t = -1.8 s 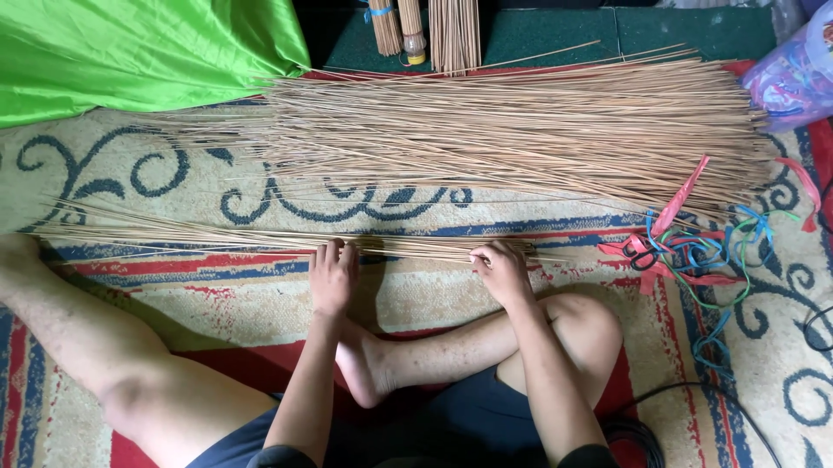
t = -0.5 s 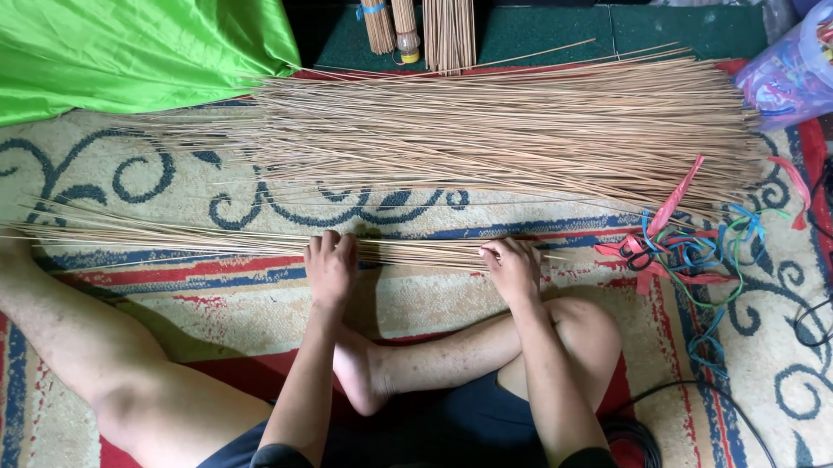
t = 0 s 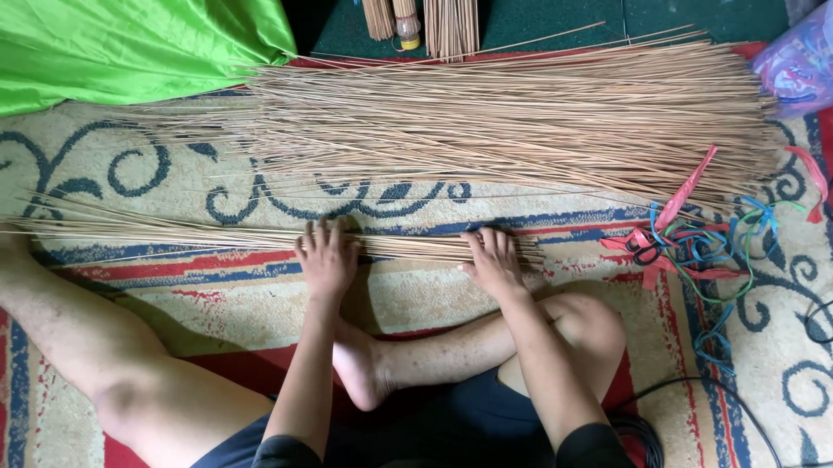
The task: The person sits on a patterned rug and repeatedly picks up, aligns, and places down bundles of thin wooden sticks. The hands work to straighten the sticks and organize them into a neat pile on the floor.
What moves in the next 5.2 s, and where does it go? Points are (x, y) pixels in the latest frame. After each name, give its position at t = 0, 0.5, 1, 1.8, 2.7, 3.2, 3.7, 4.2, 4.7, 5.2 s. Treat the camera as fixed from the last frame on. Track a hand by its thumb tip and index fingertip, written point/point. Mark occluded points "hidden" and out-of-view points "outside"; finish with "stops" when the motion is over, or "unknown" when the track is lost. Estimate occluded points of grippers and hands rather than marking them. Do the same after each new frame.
small bundle of thin wooden sticks: (289, 241) (289, 249) (343, 242) (319, 249) (357, 217) (352, 201) (345, 214) (357, 227) (374, 237) (359, 237)
left hand: (357, 244)/(339, 222) (372, 262)/(358, 252) (386, 252)/(382, 248) (376, 258)/(366, 250) (393, 218)/(393, 221) (403, 196)/(390, 208) (413, 216)/(404, 225) (428, 233)/(418, 235) (436, 244)/(432, 244) (391, 231)/(380, 239)
right hand: (465, 268)/(465, 237) (474, 268)/(476, 257) (522, 273)/(527, 262) (559, 224)/(556, 230) (680, 241)/(662, 227) (676, 242)/(649, 223) (672, 250)/(655, 237) (692, 259)/(664, 238) (667, 262)/(647, 241) (707, 270)/(677, 260)

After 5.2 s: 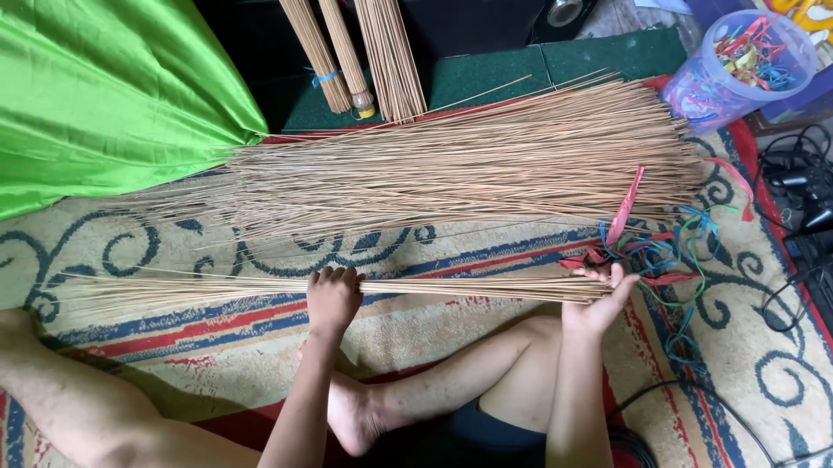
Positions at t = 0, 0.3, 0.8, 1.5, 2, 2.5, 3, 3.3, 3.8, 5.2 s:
small bundle of thin wooden sticks: (332, 286) (325, 281) (295, 279) (307, 295) stops
single thin wooden stick: hidden hidden hidden (345, 256) (348, 252) (326, 267) (287, 315) (261, 329) (262, 327) (333, 308)
left hand: (362, 277)/(352, 285) (358, 269)/(348, 278) (360, 268)/(352, 275) (379, 297)/(364, 275) (360, 260)/(358, 257) (310, 276)/(312, 275) (326, 306)/(320, 309) (364, 318)/(358, 317) (372, 316)/(368, 319) (368, 300)/(356, 298)
right hand: (638, 276)/(614, 271) (610, 264)/(589, 250) (479, 287)/(484, 270) (471, 299)/(480, 279) (477, 271)/(482, 249) (471, 269)/(463, 264) (477, 296)/(481, 294) (462, 313)/(458, 312) (466, 313)/(461, 312) (499, 301)/(494, 299)

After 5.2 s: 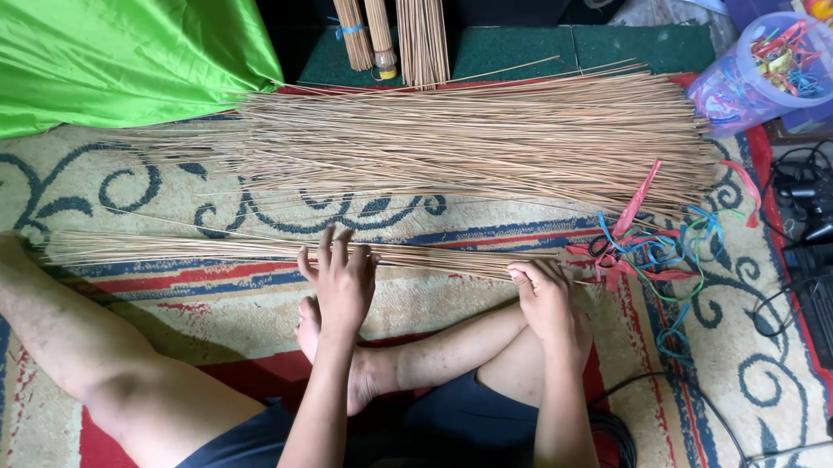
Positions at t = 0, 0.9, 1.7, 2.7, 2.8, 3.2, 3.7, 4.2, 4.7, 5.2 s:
small bundle of thin wooden sticks: (306, 252) (306, 252) (306, 252) (306, 252) (306, 252) (306, 252) (308, 255) (310, 257) (321, 253) (291, 216)
single thin wooden stick: (345, 259) (424, 258) (375, 264) (330, 253) (326, 254) (322, 245) hidden hidden hidden hidden
left hand: (379, 256)/(368, 252) (376, 259)/(375, 265) (379, 274)/(370, 276) (327, 250)/(320, 257) (338, 251)/(332, 257) (371, 250)/(366, 251) (395, 271)/(385, 246) (394, 272)/(381, 250) (388, 275)/(378, 253) (347, 218)/(344, 223)
right hand: (513, 269)/(508, 267) (495, 265)/(494, 265) (468, 277)/(464, 276) (517, 265)/(504, 258) (515, 263)/(505, 255) (502, 257)/(495, 253) (481, 282)/(490, 253) (478, 281)/(481, 265) (480, 273)/(487, 271) (588, 249)/(590, 233)

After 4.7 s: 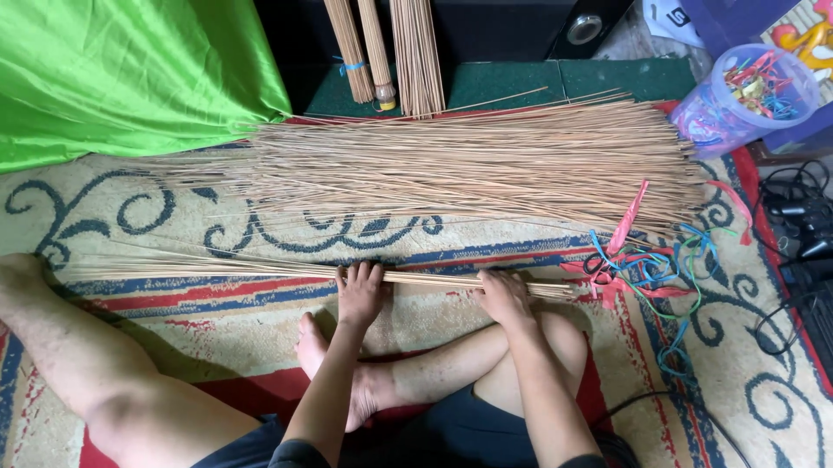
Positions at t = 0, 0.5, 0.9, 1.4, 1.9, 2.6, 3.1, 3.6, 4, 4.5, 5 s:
small bundle of thin wooden sticks: (323, 272) (297, 233) (307, 244) (315, 256) (316, 259) (309, 252) (304, 244) (312, 264) stops
single thin wooden stick: hidden hidden hidden hidden hidden hidden hidden hidden (359, 241) (342, 239) (316, 274)
left hand: (387, 292)/(377, 270) (346, 233)/(343, 238) (340, 241)/(337, 250) (354, 261)/(344, 259) (351, 268)/(347, 268) (367, 253)/(358, 251) (391, 263)/(385, 250) (400, 282)/(386, 265) (366, 246)/(361, 239) (327, 241)/(325, 240) (347, 263)/(343, 267)
right hand: (476, 289)/(483, 287) (577, 261)/(578, 247) (550, 252)/(543, 236) (584, 254)/(576, 242) (580, 255)/(581, 239) (563, 253)/(553, 255) (483, 276)/(490, 264) (476, 291)/(484, 275) (470, 275)/(479, 262) (484, 253)/(486, 251) (481, 272)/(483, 271)

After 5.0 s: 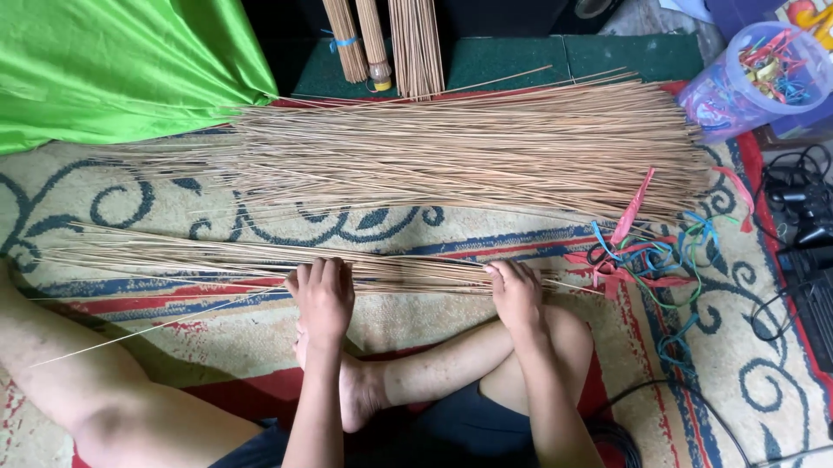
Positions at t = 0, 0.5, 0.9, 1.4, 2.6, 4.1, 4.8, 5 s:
single thin wooden stick: (312, 277) (278, 294) (279, 289) (317, 285) (368, 288) (334, 285) (277, 295) (274, 293)
left hand: (346, 265)/(342, 269) (370, 281)/(362, 287) (365, 279)/(364, 280) (380, 287)/(379, 287) (378, 289)/(376, 294) (333, 285)/(326, 289) (371, 293)/(365, 296) (362, 281)/(358, 285)
right hand: (486, 270)/(488, 269) (482, 279)/(475, 277) (492, 278)/(490, 274) (466, 288)/(462, 286) (460, 287)/(456, 285) (490, 280)/(490, 281) (456, 289)/(460, 288) (479, 281)/(484, 290)

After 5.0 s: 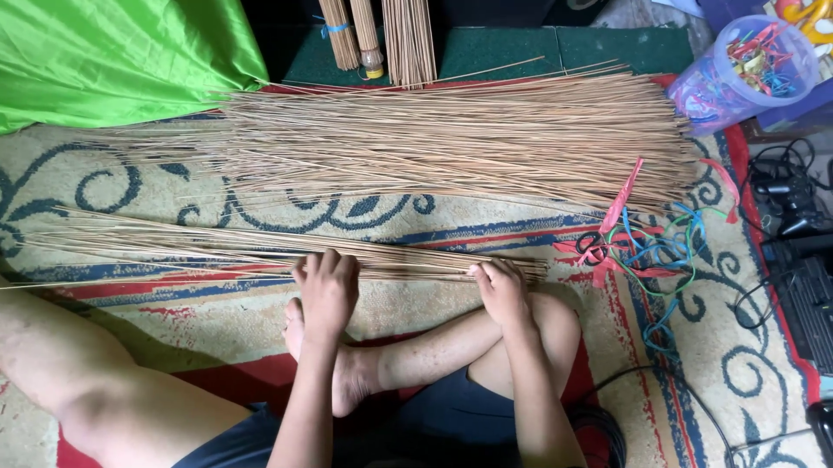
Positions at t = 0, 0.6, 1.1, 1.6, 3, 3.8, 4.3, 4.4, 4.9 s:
small bundle of thin wooden sticks: (289, 248) (289, 248) (289, 248) (301, 246) (304, 253) stops
single thin wooden stick: (267, 276) (303, 244) (321, 230) hidden hidden hidden hidden hidden hidden
left hand: (355, 265)/(352, 270) (369, 247)/(366, 250) (373, 238)/(369, 241) (367, 241)/(365, 238) (368, 265)/(358, 257) (367, 267)/(357, 258) (361, 262)/(351, 261) (356, 257)/(346, 261) (354, 253)/(344, 260)
right hand: (471, 268)/(477, 277) (489, 255)/(492, 256) (468, 256)/(469, 257) (480, 261)/(487, 248) (473, 275)/(476, 262) (475, 277)/(476, 264) (474, 265)/(477, 258) (482, 257)/(491, 253) (563, 223)/(538, 218)

